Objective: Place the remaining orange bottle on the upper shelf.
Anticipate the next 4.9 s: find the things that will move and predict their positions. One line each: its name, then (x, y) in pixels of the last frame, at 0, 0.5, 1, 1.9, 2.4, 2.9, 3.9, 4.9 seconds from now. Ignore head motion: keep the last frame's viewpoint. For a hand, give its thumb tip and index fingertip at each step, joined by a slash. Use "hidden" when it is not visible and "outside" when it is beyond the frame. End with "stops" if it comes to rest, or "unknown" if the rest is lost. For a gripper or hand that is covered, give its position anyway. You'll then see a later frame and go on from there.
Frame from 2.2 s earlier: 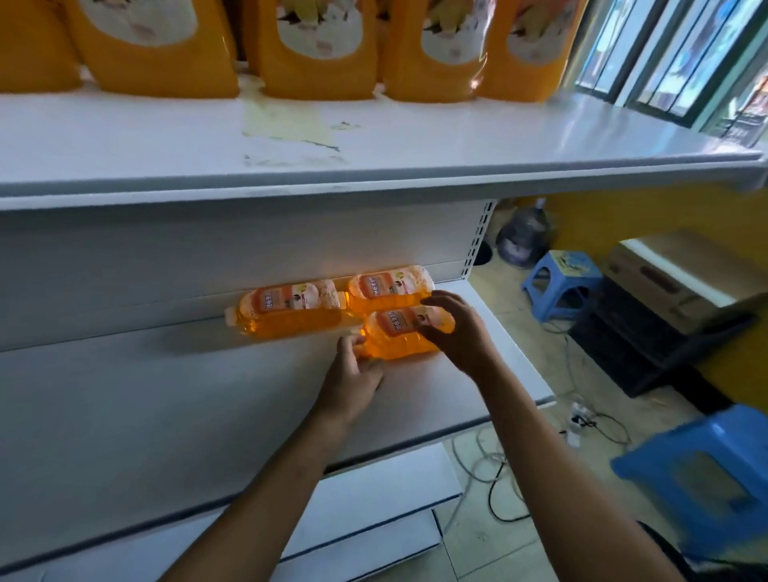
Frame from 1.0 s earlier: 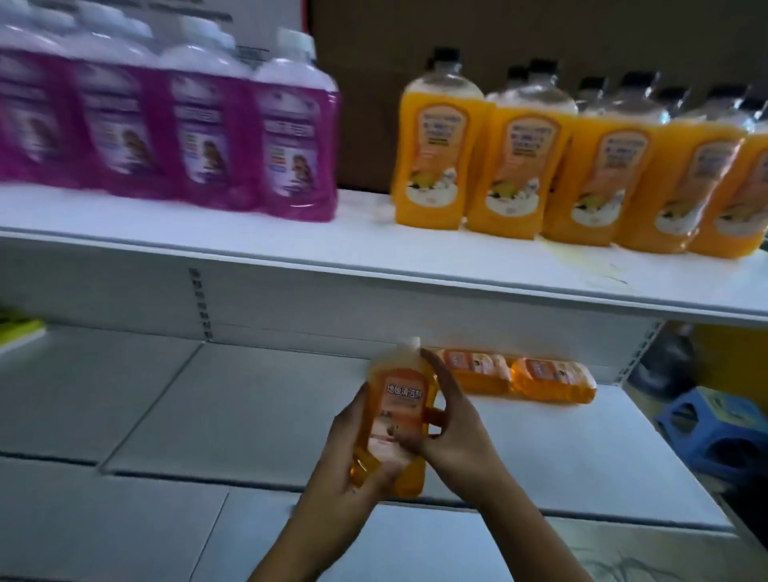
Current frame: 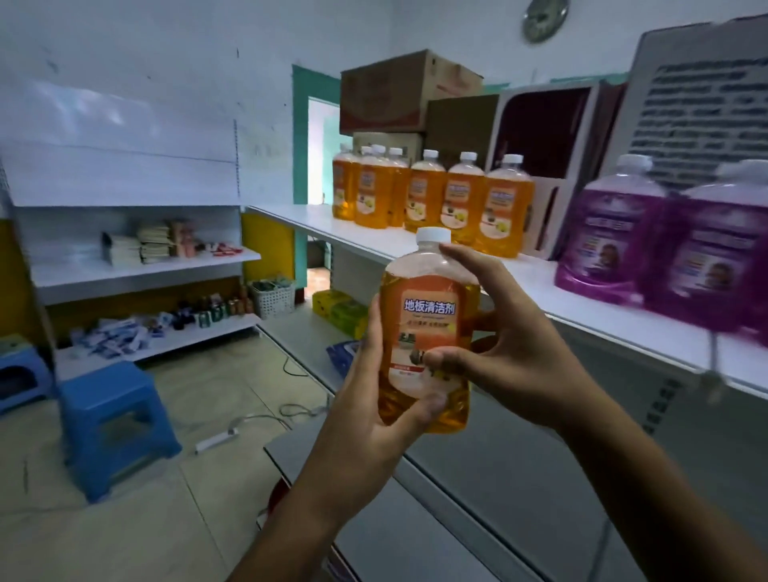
orange floor cleaner bottle with white cap: (426, 336) (375, 209) (388, 201) (403, 193) (408, 198) stops
left hand: (443, 388)/(373, 291) (374, 241)/(346, 181) (375, 226)/(365, 172) (360, 218)/(373, 197) (355, 254)/(382, 235) (543, 505)/(593, 494) outside outside
right hand: (426, 346)/(442, 241) (366, 218)/(391, 155) (377, 207)/(390, 150) (395, 204)/(412, 148) (446, 289)/(479, 251) outside unknown

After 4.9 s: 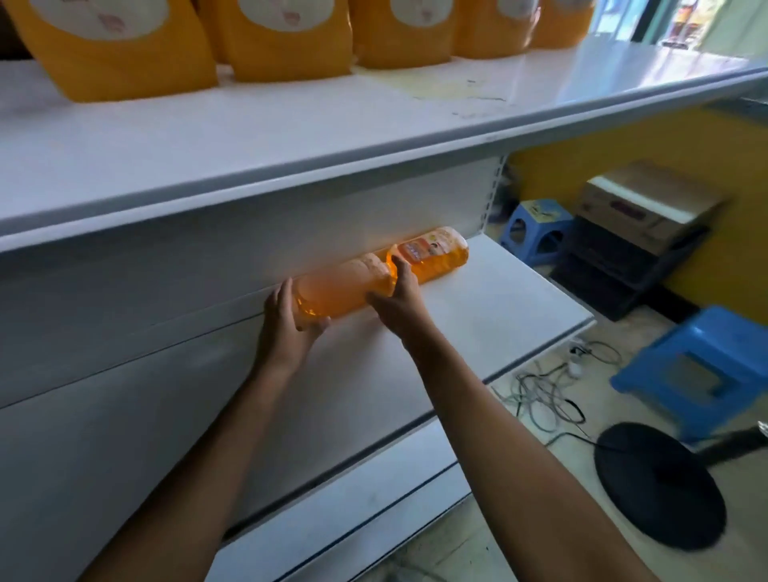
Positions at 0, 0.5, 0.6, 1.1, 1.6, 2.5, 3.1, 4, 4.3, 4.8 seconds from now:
orange floor cleaner bottle with white cap: (342, 288) (343, 310) (332, 328) (324, 343) (331, 352) outside hidden hidden hidden hidden
left hand: (331, 320)/(295, 282) (322, 304)/(295, 300) (313, 310)/(288, 309) (333, 339)/(269, 338) (330, 349)/(323, 353) outside unknown
right hand: (366, 293)/(390, 258) (371, 319)/(378, 294) (374, 349)/(377, 321) (358, 324)/(352, 318) (354, 346)/(351, 331) outside unknown

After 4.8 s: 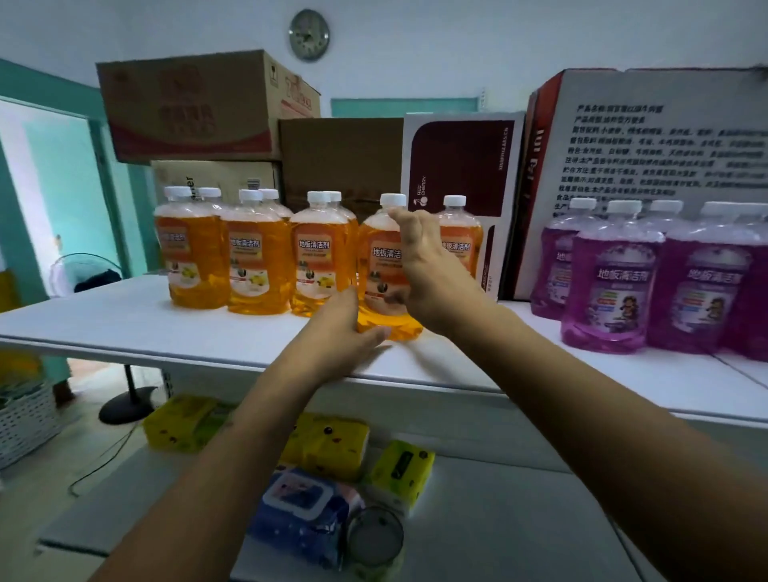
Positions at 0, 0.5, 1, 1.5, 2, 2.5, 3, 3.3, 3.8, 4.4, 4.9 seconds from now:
orange floor cleaner bottle with white cap: (390, 270) (392, 263) (407, 255) stops
left hand: (391, 324)/(377, 292) (375, 306)/(374, 297) outside outside outside outside outside outside outside outside outside
right hand: (389, 294)/(386, 208) (394, 293)/(407, 207) outside outside outside outside outside outside outside outside outside

